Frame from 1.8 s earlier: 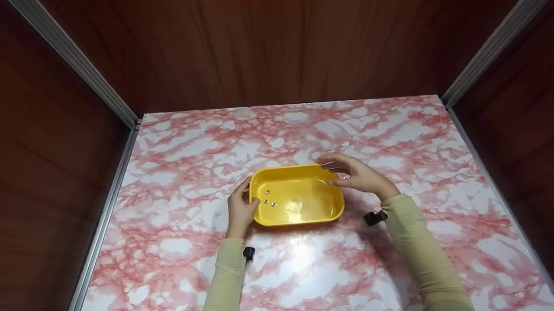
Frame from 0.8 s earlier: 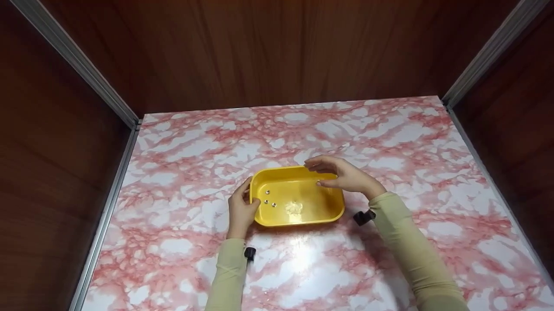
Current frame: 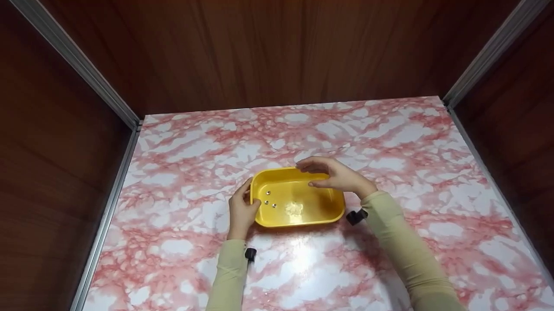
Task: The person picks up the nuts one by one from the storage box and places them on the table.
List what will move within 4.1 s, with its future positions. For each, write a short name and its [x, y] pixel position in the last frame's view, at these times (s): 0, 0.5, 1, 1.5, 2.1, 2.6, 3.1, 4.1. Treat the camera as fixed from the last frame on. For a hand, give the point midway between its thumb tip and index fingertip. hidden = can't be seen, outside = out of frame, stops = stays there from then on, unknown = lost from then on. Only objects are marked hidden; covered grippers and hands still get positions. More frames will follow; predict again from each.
right hand: [307, 172] [303, 173] [300, 174] [297, 174] [293, 175] [291, 175] [288, 175] [285, 177]

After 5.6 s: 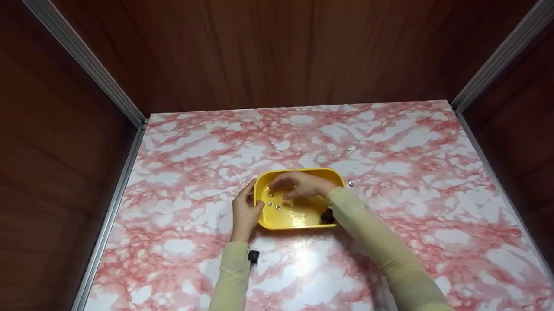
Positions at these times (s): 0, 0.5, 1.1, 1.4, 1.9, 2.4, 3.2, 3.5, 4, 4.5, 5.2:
small silver metal nut: [272, 194] [272, 194] [272, 194] [273, 196] [279, 200] stops

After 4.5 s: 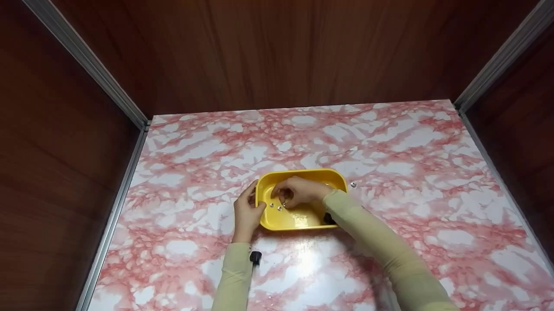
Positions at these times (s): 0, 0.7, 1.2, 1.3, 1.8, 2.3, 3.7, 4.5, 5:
small silver metal nut: [284, 206] [284, 204] [284, 203] [284, 203] [283, 201] [283, 200] [286, 194] stops
right hand: [285, 199] [284, 197] [284, 196] [284, 196] [284, 195] [283, 193] [286, 188] stops

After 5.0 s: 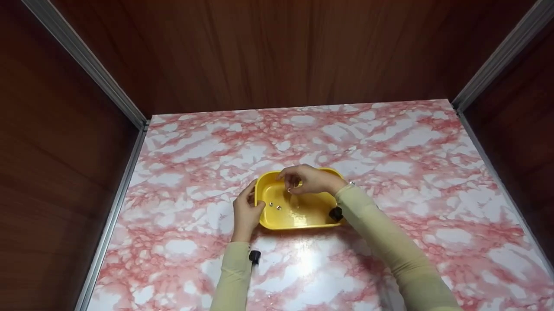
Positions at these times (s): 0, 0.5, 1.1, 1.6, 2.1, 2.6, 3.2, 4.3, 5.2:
small silver metal nut: [288, 191] [290, 190] [293, 191] [294, 193] [296, 195] [299, 196] [303, 198] [310, 196] [317, 194]
right hand: [288, 184] [290, 183] [292, 185] [293, 186] [296, 188] [298, 190] [302, 191] [308, 189] [317, 186]

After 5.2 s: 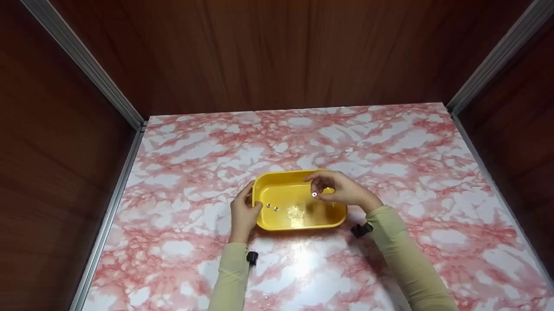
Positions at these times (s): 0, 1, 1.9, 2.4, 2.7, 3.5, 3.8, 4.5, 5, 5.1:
small silver metal nut: [314, 194] [324, 190] [337, 188] [348, 188] [352, 190] [353, 200] stops
right hand: [314, 187] [324, 181] [338, 179] [349, 179] [352, 181] [354, 192] stops

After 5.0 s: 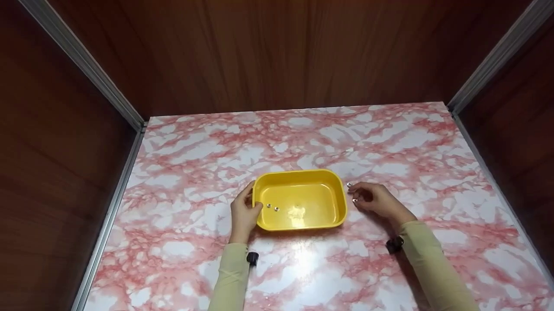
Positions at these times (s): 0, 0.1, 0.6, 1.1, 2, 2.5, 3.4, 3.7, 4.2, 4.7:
right hand: [355, 195] [355, 195] [358, 197] [357, 193] [355, 191] [360, 192] [364, 188] [363, 185] [358, 180] [350, 177]

